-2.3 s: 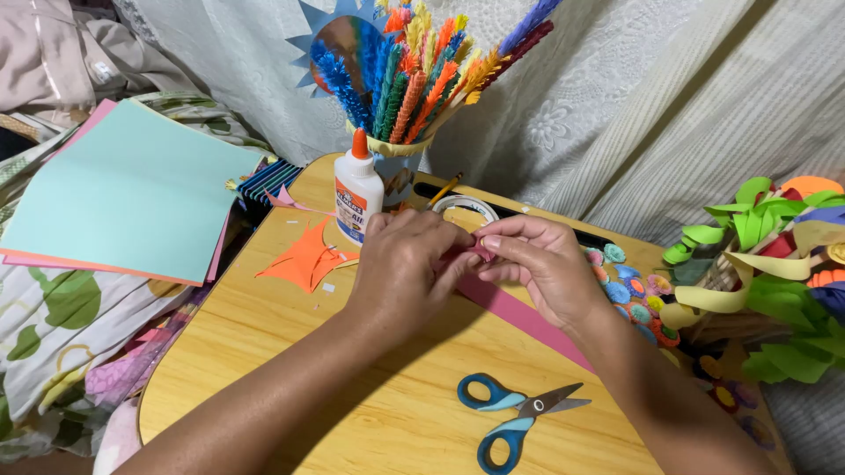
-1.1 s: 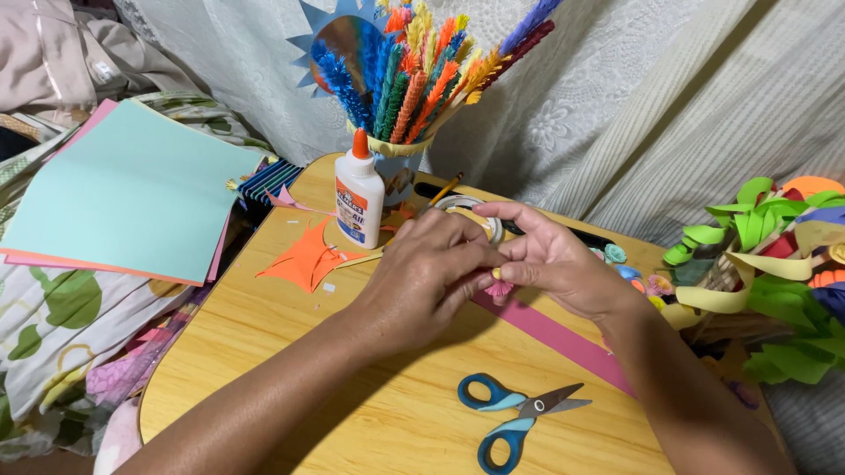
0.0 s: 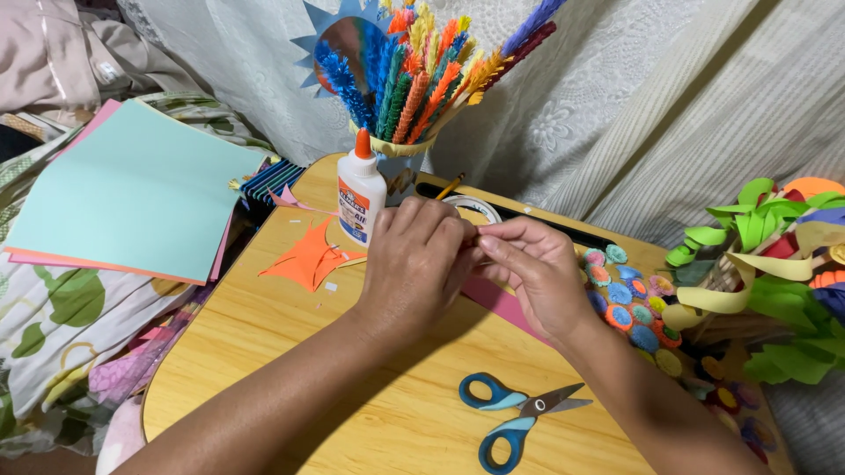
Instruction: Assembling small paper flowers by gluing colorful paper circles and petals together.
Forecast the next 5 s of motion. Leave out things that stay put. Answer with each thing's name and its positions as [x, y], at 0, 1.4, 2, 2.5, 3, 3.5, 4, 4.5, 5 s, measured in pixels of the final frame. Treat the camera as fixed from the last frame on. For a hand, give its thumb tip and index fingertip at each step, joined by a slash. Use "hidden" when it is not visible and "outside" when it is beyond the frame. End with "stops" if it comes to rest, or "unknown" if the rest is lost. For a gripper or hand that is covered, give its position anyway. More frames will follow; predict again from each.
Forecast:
small pink paper flower with yellow center: [477, 243] [486, 261] [487, 262] [490, 273] [490, 261] [495, 259] [488, 246] [471, 236] [472, 234]
left hand: [484, 246]/[468, 236] [477, 255]/[467, 259] [477, 257]/[470, 259] [478, 264]/[473, 265] [478, 259]/[470, 259] [486, 259]/[476, 253] [483, 256]/[483, 265] [480, 254]/[471, 245] [485, 251]/[475, 242]
right hand: [485, 241]/[478, 227] [487, 250]/[484, 239] [490, 252]/[484, 241] [493, 261]/[486, 250] [487, 280]/[484, 250] [487, 277]/[490, 244] [484, 247]/[489, 235] [487, 262]/[505, 188] [479, 252]/[485, 214]

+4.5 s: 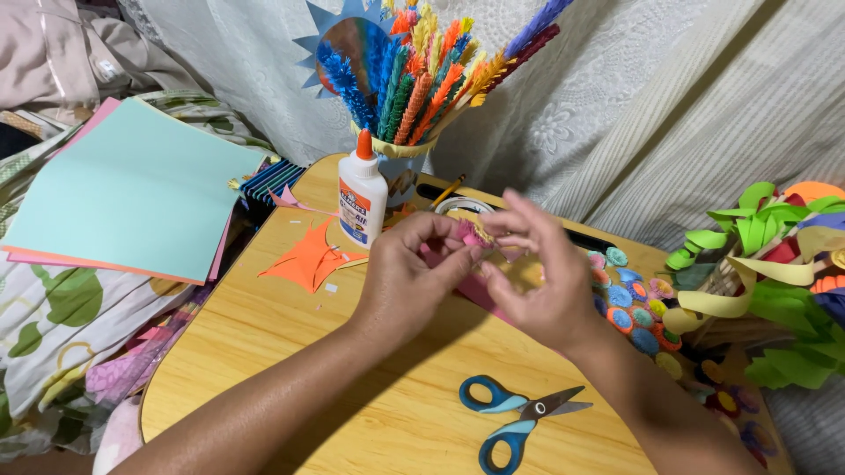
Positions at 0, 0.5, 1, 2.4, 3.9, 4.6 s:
left hand: [483, 255]/[474, 246] [488, 252]/[478, 243] [484, 249]/[490, 243] [461, 234]/[464, 238] [462, 250]/[459, 251] [469, 253]/[457, 251]
right hand: [490, 263]/[510, 189] [481, 254]/[488, 215] [481, 247]/[485, 220] [480, 249]/[475, 228] stops

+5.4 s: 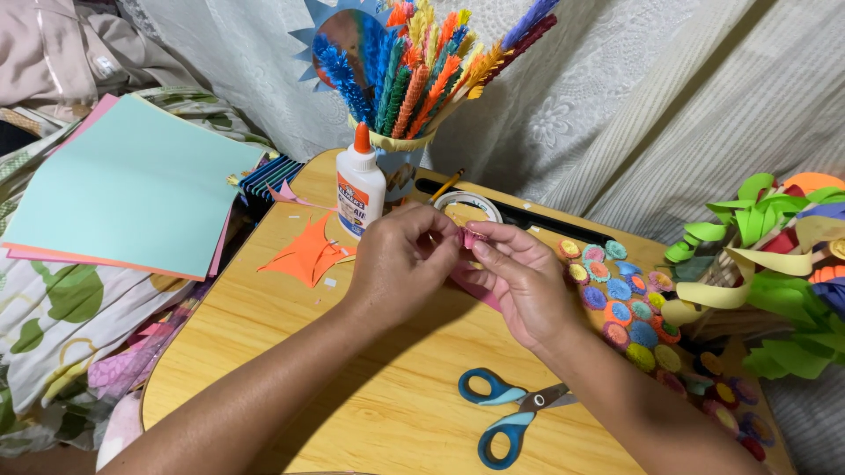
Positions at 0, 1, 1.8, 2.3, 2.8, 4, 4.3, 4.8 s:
white glue bottle with orange cap: [360, 189] [358, 190] [366, 179] [381, 159] [364, 162] [365, 170] stops
left hand: [455, 239]/[453, 241] [422, 224]/[427, 222] [378, 192]/[389, 188] [403, 173]/[379, 140] [385, 157]/[366, 144] [388, 166]/[364, 150] stops
right hand: [470, 245]/[465, 221] [483, 240]/[477, 224] [487, 238]/[481, 224] [484, 249]/[479, 229] [478, 257]/[465, 236] [482, 258]/[466, 244] stops

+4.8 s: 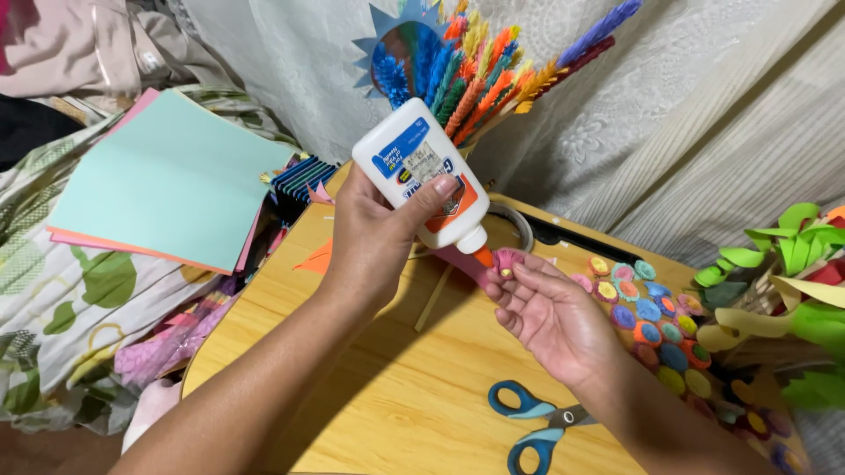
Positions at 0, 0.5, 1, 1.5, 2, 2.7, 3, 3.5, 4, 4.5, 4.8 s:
white glue bottle with orange cap: [421, 175] [422, 175] [421, 176] [423, 175] [417, 171] [425, 178] [424, 178] [431, 179] [429, 179] [428, 178] [381, 178]
left hand: [445, 174]/[416, 160] [443, 175]/[416, 158] [447, 177]/[420, 159] [450, 178]/[419, 157] [443, 177]/[412, 156] [445, 178]/[418, 160] [445, 184]/[417, 164] [457, 189]/[423, 165] [459, 192]/[421, 164] [420, 205]/[428, 161] [380, 204]/[394, 197]
right hand: [518, 267]/[503, 256] [519, 267]/[505, 257] [518, 270]/[503, 259] [518, 269]/[505, 261] [521, 267]/[505, 257] [508, 269]/[499, 251] [510, 267]/[498, 249] [511, 265]/[497, 249] [516, 261]/[500, 248] [519, 257]/[504, 240] [521, 255]/[507, 238]

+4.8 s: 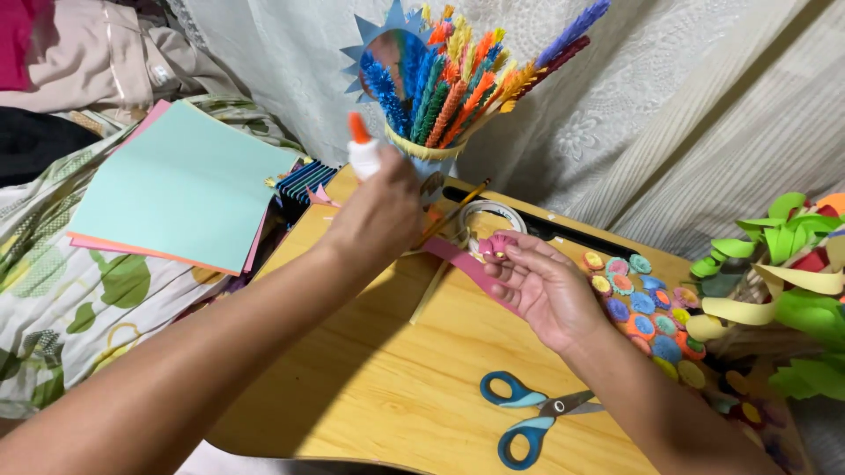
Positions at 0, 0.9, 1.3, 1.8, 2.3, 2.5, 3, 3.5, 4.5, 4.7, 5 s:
small pink paper flower with yellow center: [494, 247] [499, 251] [497, 253] [505, 255] [502, 263] [502, 262] [500, 254] [500, 252] [498, 254] [500, 255] [500, 269]
white glue bottle with orange cap: [374, 178] [390, 199] [387, 197] stops
left hand: [375, 203]/[389, 196] [404, 200]/[400, 200] [396, 188]/[392, 191] [419, 207]/[456, 202] [499, 263]/[508, 247] [494, 260]/[498, 254] [489, 253]/[486, 251] [487, 249]/[481, 252] [488, 258]/[479, 262] [492, 261]/[481, 261] [500, 272]/[503, 258]
right hand: [510, 248]/[497, 233] [513, 251]/[500, 235] [511, 252]/[496, 237] [521, 250]/[505, 238] [519, 259]/[504, 245] [512, 261]/[497, 247] [503, 265]/[488, 250] [504, 260]/[486, 243] [498, 268]/[491, 260] [499, 268]/[492, 263] [502, 289]/[481, 272]

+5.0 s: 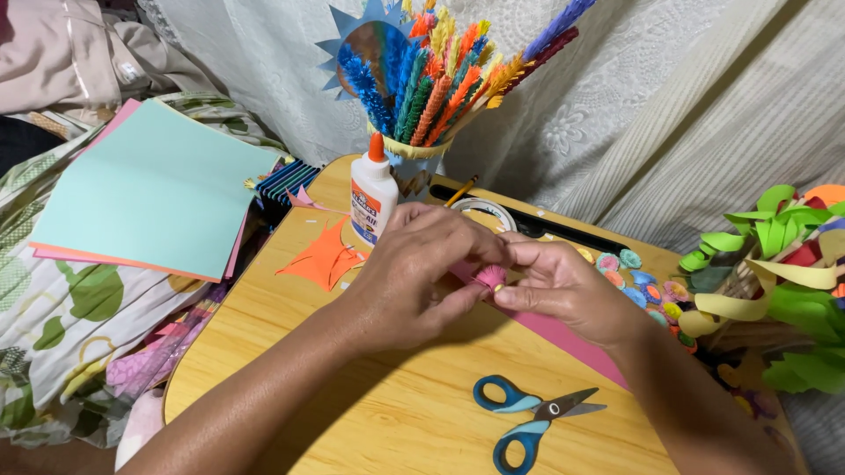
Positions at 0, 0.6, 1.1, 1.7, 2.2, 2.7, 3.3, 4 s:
small pink paper flower with yellow center: [491, 277] [495, 299] [499, 316] [505, 331] [485, 282] [475, 260] [480, 257] [484, 257]
left hand: [492, 282]/[494, 268] [500, 297]/[529, 250] [490, 319]/[527, 260] [502, 337]/[535, 268] [483, 286]/[492, 209] [475, 264]/[467, 189] [479, 260]/[457, 188] [478, 264]/[465, 198]
right hand: [494, 297]/[471, 279] [501, 313]/[488, 291] [502, 329]/[483, 318] [512, 345]/[507, 328] [495, 313]/[478, 267] [484, 272]/[485, 242] [486, 272]/[491, 246] [493, 271]/[497, 250]

